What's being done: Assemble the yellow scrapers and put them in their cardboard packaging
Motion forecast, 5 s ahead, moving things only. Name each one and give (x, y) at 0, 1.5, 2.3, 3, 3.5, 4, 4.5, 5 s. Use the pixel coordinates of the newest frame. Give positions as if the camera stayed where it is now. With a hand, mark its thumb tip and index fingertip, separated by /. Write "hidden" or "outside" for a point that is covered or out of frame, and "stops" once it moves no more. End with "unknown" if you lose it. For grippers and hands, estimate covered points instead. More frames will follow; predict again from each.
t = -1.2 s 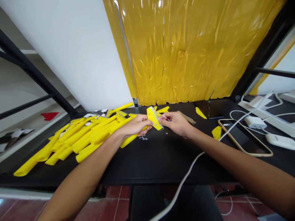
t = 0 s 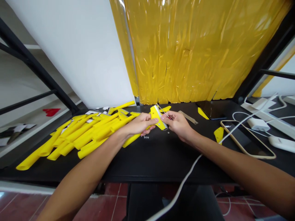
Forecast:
yellow scraper: (144, 127) (141, 127) (145, 127) (151, 119) (154, 114) (153, 117) (139, 123) (139, 124)
metal scraper blade: (161, 117) (155, 112) (158, 110) (161, 109) (161, 110) (156, 107) (150, 104) (150, 104)
left hand: (161, 121)/(153, 126) (154, 114)/(151, 123) (162, 117)/(156, 126) (158, 115)/(151, 108) (157, 122)/(160, 119) (156, 121)/(156, 121) (150, 110)/(145, 110) (150, 110)/(145, 111)
right hand: (159, 117)/(162, 121) (164, 115)/(159, 113) (158, 122)/(165, 122) (159, 120)/(167, 120) (161, 121)/(170, 120) (162, 112)/(164, 120) (166, 114)/(162, 112) (165, 115)/(161, 114)

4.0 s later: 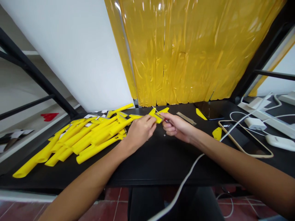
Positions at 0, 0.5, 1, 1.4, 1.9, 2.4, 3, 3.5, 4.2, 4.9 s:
yellow scraper: (151, 119) (137, 126) (138, 126) (137, 126) (139, 125) (139, 118) stops
small red-handled screwdriver: (162, 117) (164, 113) (164, 114) (158, 113) (164, 116) (162, 115) stops
metal scraper blade: (154, 110) (148, 107) (148, 107) hidden hidden hidden hidden hidden hidden hidden
left hand: (154, 123)/(155, 124) (149, 112)/(143, 113) (149, 113)/(144, 114) (148, 115)/(143, 116) (147, 114)/(144, 116) (144, 111)/(142, 112) (144, 110)/(142, 113) (145, 111)/(144, 112) (146, 113)/(147, 111) (147, 115)/(146, 116)
right hand: (160, 114)/(162, 122) (164, 116)/(160, 114) (163, 117)/(159, 116) (163, 117)/(160, 116) (163, 116)/(165, 120) (161, 118)/(163, 116) (162, 117)/(163, 123) (163, 117)/(163, 118) (162, 117)/(164, 122) (161, 118)/(164, 126)

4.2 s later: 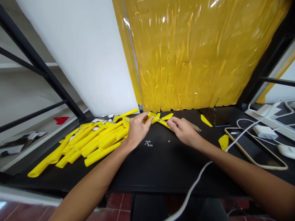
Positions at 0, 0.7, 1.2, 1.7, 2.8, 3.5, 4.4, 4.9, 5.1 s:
yellow scraper: (145, 122) (147, 123) (137, 123) (135, 137) (134, 129) (141, 132) (149, 130) stops
yellow scraper handle: (163, 123) (163, 123) (163, 123) (163, 123) (163, 123) (163, 123) (153, 124) (143, 129) (143, 131)
small red-handled screwdriver: (165, 121) (166, 122) (171, 121) (184, 119) (194, 117) (189, 113) (166, 124) (199, 116) (197, 120)
yellow clamp plate: (206, 120) (206, 120) (206, 120) (206, 120) (206, 120) (206, 120) (206, 120) (203, 118) (191, 122)
left hand: (152, 119)/(152, 116) (152, 120)/(151, 122) (145, 116)/(142, 109) (145, 125)/(142, 116) (143, 123)/(144, 125) (151, 129)/(150, 125) (148, 113)/(150, 114) (149, 115)/(149, 117) (150, 116)/(149, 117)
right hand: (167, 123)/(169, 128) (166, 123)/(169, 131) (169, 119)/(168, 123) (181, 122)/(185, 125) (191, 126)/(195, 124) (181, 119)/(186, 121) (165, 125)/(163, 134) (201, 121)/(205, 120) (196, 125)/(196, 123)

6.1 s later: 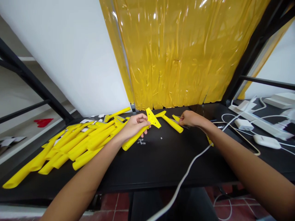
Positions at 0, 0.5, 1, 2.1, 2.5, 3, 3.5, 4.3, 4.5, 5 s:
yellow scraper handle: (140, 132) (139, 134) (140, 135) (136, 139) (135, 138) (135, 137) (134, 137) (137, 139) (136, 140) (135, 138)
small red-handled screwdriver: (181, 118) (177, 108) (166, 116) (162, 123) (180, 115) (180, 109) (173, 107) (165, 116) (164, 118) (164, 118)
yellow clamp plate: (177, 118) (177, 118) (177, 118) (177, 118) (177, 117) (176, 112) (167, 116) (156, 123) (156, 125) (154, 124)
metal scraper blade: (175, 116) (169, 110) (157, 121) (153, 124) (151, 123) (151, 122) (150, 122) (152, 123) (150, 122) (149, 122)
left hand: (152, 123)/(147, 122) (152, 124)/(149, 121) (156, 124)/(154, 127) (155, 123)/(147, 135) (153, 122)/(145, 134) (153, 122)/(145, 135) (152, 121)/(144, 133) (156, 125)/(150, 137) (155, 123)/(149, 137) (154, 122)/(147, 134)
right hand: (181, 125)/(182, 126) (171, 115)/(172, 114) (157, 122)/(158, 122) (156, 125)/(157, 129) (178, 121)/(183, 120) (180, 112)/(181, 116) (165, 117)/(169, 116) (155, 123)/(163, 123) (155, 122)/(157, 122) (154, 124)/(156, 121)

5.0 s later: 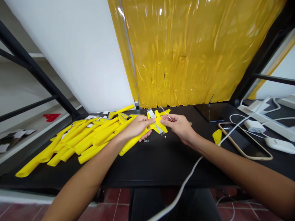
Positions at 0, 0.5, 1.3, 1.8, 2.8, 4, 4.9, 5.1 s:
yellow scraper handle: (139, 136) (141, 137) (142, 137) (142, 137) (131, 130) (132, 131) (144, 139) (143, 139)
small red-handled screwdriver: (169, 117) (166, 119) (164, 122) (165, 119) (146, 134) (167, 131) (167, 119) (165, 120)
yellow clamp plate: (161, 122) (159, 123) (158, 125) (159, 125) (142, 115) (145, 116) (160, 125) (160, 125)
metal scraper blade: (154, 120) (160, 122) (161, 124) (162, 123) (145, 112) (147, 114) (163, 124) (164, 125)
left hand: (158, 120)/(151, 132) (154, 124)/(153, 133) (160, 126)/(155, 133) (162, 128)/(155, 132) (146, 116)/(141, 123) (148, 118)/(144, 123) (163, 127)/(157, 134) (163, 128)/(158, 134)
right hand: (159, 122)/(160, 119) (158, 123)/(160, 121) (157, 126)/(159, 127) (159, 121)/(162, 127) (144, 140)/(143, 139) (166, 138)/(166, 138) (160, 121)/(158, 121) (159, 122)/(157, 122)

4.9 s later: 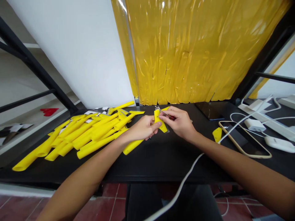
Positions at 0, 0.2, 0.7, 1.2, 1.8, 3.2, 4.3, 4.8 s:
yellow scraper handle: (143, 135) (143, 135) (144, 135) (144, 135) (154, 127) (131, 121) (144, 128) (138, 126)
small red-handled screwdriver: (167, 115) (165, 117) (167, 114) (164, 117) (166, 111) (158, 124) (169, 110) (165, 106)
yellow clamp plate: (160, 121) (160, 121) (159, 122) (161, 125) (162, 125) (141, 102) (155, 113) (143, 105)
metal scraper blade: (164, 120) (164, 121) (164, 122) (164, 124) (166, 126) (142, 97) (156, 108) (143, 101)
left hand: (163, 123)/(157, 130) (163, 124)/(157, 130) (161, 125)/(156, 131) (164, 127)/(156, 134) (162, 124)/(163, 118) (148, 107)/(146, 112) (162, 118)/(159, 124) (151, 108)/(148, 114)
right hand: (161, 117)/(158, 117) (160, 118)/(157, 118) (160, 118)/(162, 116) (158, 122)/(161, 125) (160, 118)/(164, 121) (153, 128)/(152, 128) (161, 114)/(167, 115) (168, 111)/(161, 106)

